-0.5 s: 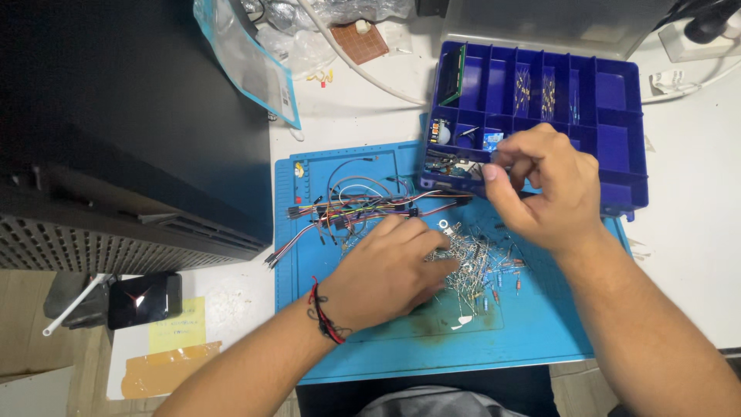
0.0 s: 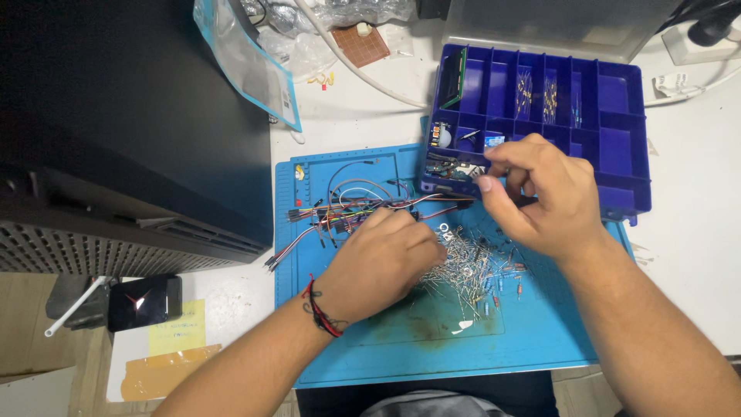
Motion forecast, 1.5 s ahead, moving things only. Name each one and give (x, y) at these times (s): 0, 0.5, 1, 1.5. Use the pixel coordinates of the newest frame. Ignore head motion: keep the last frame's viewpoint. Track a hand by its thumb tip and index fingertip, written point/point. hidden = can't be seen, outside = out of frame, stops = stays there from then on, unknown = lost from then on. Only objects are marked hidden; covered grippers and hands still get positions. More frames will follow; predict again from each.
left hand: (443, 257)/(430, 258) (420, 220)/(425, 211) (427, 225)/(431, 216) (424, 226)/(426, 215)
right hand: (485, 171)/(490, 155) (439, 233)/(442, 213) (438, 221)/(435, 221) (442, 212)/(436, 213)

